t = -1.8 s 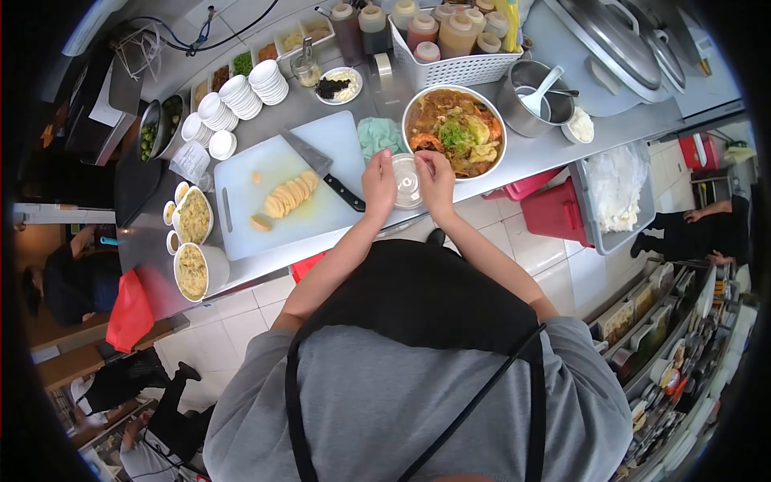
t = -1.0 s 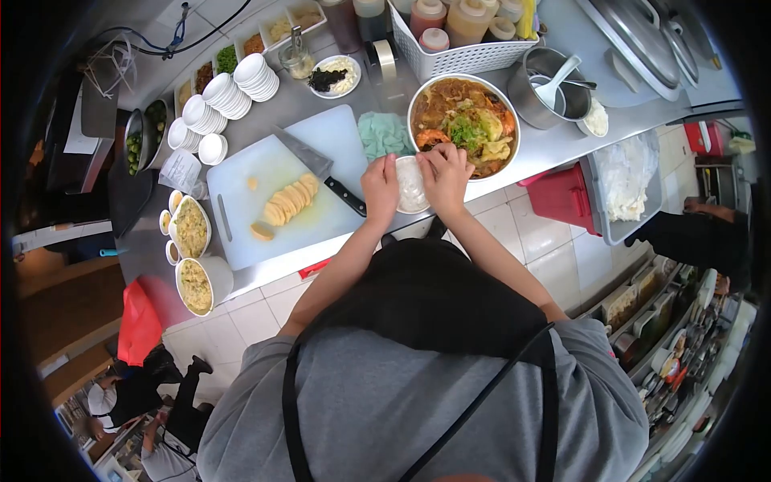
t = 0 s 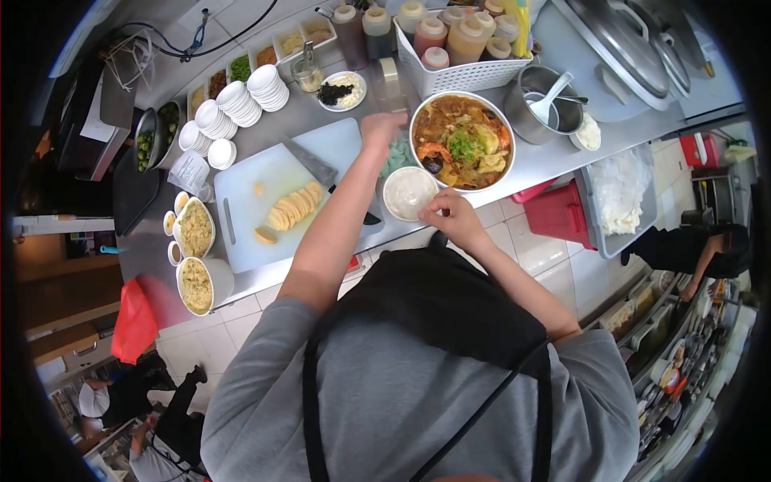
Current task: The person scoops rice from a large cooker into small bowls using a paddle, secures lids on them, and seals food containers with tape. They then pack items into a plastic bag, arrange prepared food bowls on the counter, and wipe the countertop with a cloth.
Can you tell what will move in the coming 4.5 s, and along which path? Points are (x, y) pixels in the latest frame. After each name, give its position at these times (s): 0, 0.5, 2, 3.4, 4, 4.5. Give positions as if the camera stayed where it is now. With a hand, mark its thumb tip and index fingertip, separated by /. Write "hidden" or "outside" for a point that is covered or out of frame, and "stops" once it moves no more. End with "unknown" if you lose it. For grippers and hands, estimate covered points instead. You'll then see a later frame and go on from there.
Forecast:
small white paper cup of rice: (410, 194) (410, 194) (297, 115) (289, 113) stops
small clear plastic lid: (410, 193) (410, 193) (296, 109) (284, 110) stops
strip of clear tape: (411, 165) (409, 196) hidden hidden hidden hidden
left hand: (403, 114)/(403, 116) (394, 162)/(391, 153) (304, 276)/(304, 274) (165, 312)/(166, 291) (206, 311)/(162, 303) (193, 316)/(177, 312)
right hand: (422, 217)/(426, 215) (424, 242)/(429, 240) (314, 107)/(310, 106) (259, 208)/(257, 198) (270, 190)/(267, 179) (289, 183)/(286, 170)

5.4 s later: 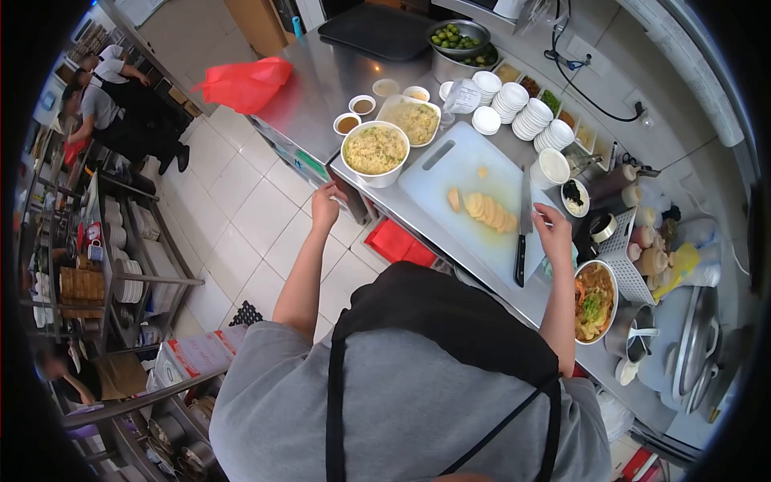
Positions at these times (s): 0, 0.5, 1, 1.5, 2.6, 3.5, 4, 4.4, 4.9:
left hand: (332, 205)/(344, 194) (300, 170)/(295, 153) (410, 46)/(406, 31) (341, 99)/(340, 94) (349, 129)/(353, 126) (371, 127)/(377, 132) (372, 126)/(373, 136) (374, 126)/(373, 132) (402, 114)/(401, 108)
right hand: (534, 215)/(537, 205) (643, 208)/(651, 190) unknown

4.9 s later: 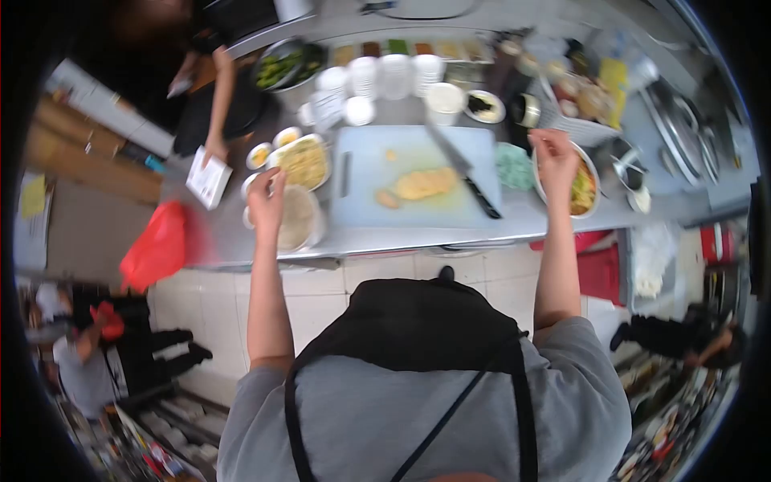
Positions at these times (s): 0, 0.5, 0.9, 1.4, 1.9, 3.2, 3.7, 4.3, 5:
left hand: (285, 176)/(280, 170) (495, 144)/(489, 141) (527, 149)/(521, 150) (530, 140)/(532, 141) (521, 134)/(530, 143) (521, 136)/(524, 142) (530, 138)/(533, 145) stops
right hand: (536, 140)/(537, 137) (647, 229)/(655, 224) (615, 182)/(619, 169) (532, 128)/(535, 131) (554, 175)/(553, 173) (542, 105)/(544, 87) (541, 104)/(536, 101) (533, 106)/(532, 100) (536, 103)/(539, 105)

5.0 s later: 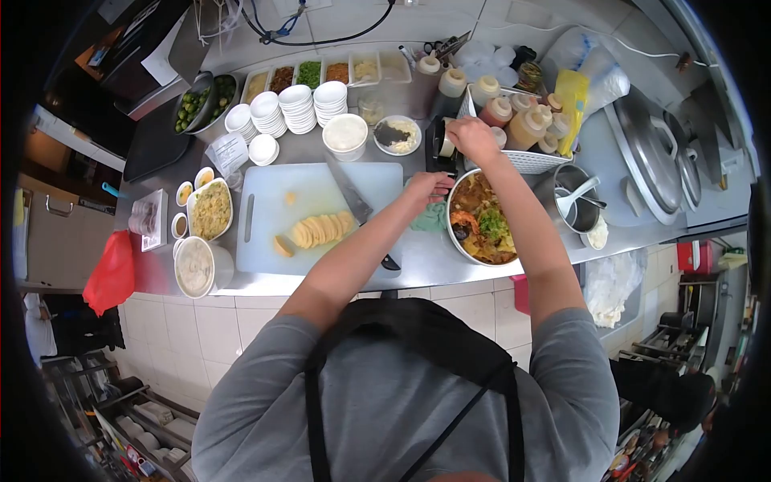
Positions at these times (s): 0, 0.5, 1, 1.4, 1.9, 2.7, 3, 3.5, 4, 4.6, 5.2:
right hand: (452, 134)/(456, 136) (451, 134)/(453, 130) (451, 135)/(454, 130) (452, 136)/(455, 132) (455, 134)/(456, 133) (452, 134)/(451, 128) (451, 137)/(452, 131) (449, 135)/(449, 130) (452, 131)/(450, 128) (457, 165)/(454, 160) (457, 166)/(456, 164)

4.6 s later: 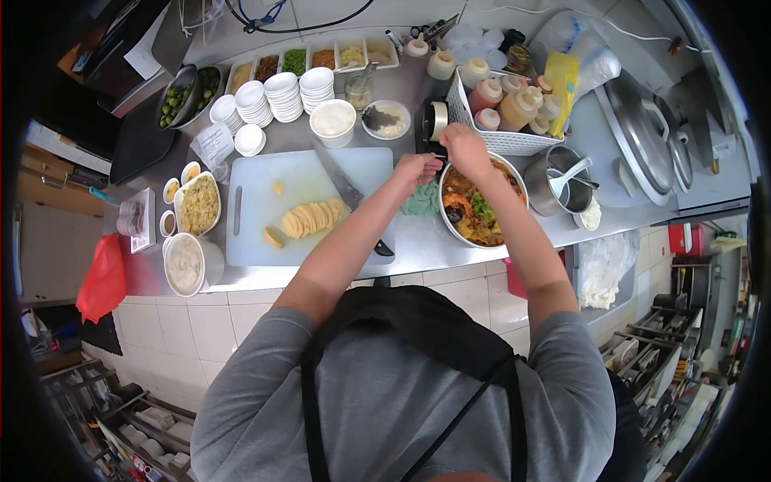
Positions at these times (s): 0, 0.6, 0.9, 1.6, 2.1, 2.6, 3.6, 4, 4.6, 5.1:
strip of clear tape: (440, 140) (439, 146) (437, 141) (444, 216) (414, 207) (166, 271) (180, 267) (172, 269) stops
small clear plastic bag of food: (131, 217) (131, 217) (131, 217) (131, 217) (131, 217) (131, 217) (131, 217) (130, 214) (118, 210) (113, 213)
left hand: (433, 153)/(439, 162) (435, 149)/(442, 157) (436, 156)/(443, 161) (435, 154)/(441, 159) (407, 142)/(402, 136) (147, 264)/(144, 262) (167, 262)/(170, 264) (136, 223)/(112, 215) (104, 216)/(115, 213) (98, 218)/(110, 213)
right hand: (449, 147)/(445, 142) (448, 148)/(447, 146) (439, 140)/(439, 145) (446, 267)/(446, 268) (428, 265)/(431, 266) (224, 262)/(233, 255) (213, 263)/(211, 253) (236, 247)/(240, 239) (147, 230)/(151, 225) (140, 199)/(138, 188)

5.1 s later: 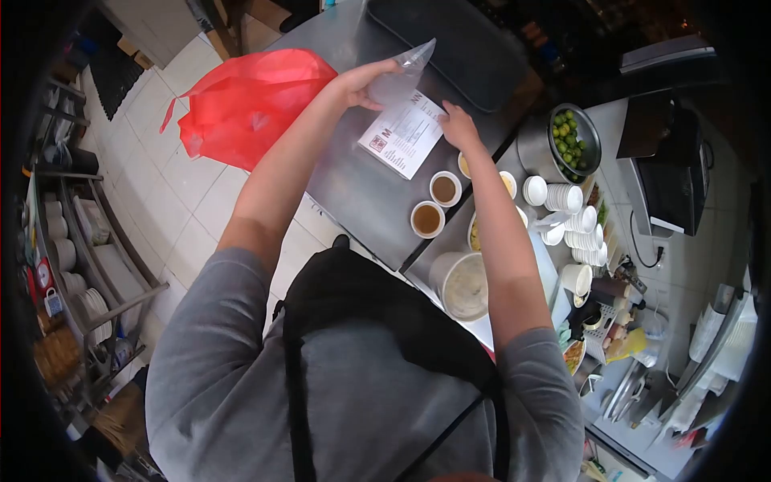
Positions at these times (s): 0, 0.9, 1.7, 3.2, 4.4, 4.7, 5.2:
small clear plastic bag of food: (398, 77) (380, 151) (400, 169) (415, 187) stops
square white plate of fried rice: (477, 231) (477, 231) (477, 231) (477, 231) (581, 315) (585, 326) (585, 331)
metal spoon: hidden hidden hidden hidden hidden (600, 392) (604, 343)
left hand: (404, 69)/(402, 76) (376, 176)/(396, 129) (417, 164)/(426, 125) (456, 209)/(457, 209) (563, 323)/(566, 305) (569, 339)/(576, 319) (569, 348)/(576, 326)
right hand: (439, 118)/(443, 101) (583, 234)/(593, 225) (569, 278)/(571, 275) (571, 374)/(571, 373) (595, 396)/(594, 395) (591, 398)/(602, 392) (577, 370)/(592, 359)

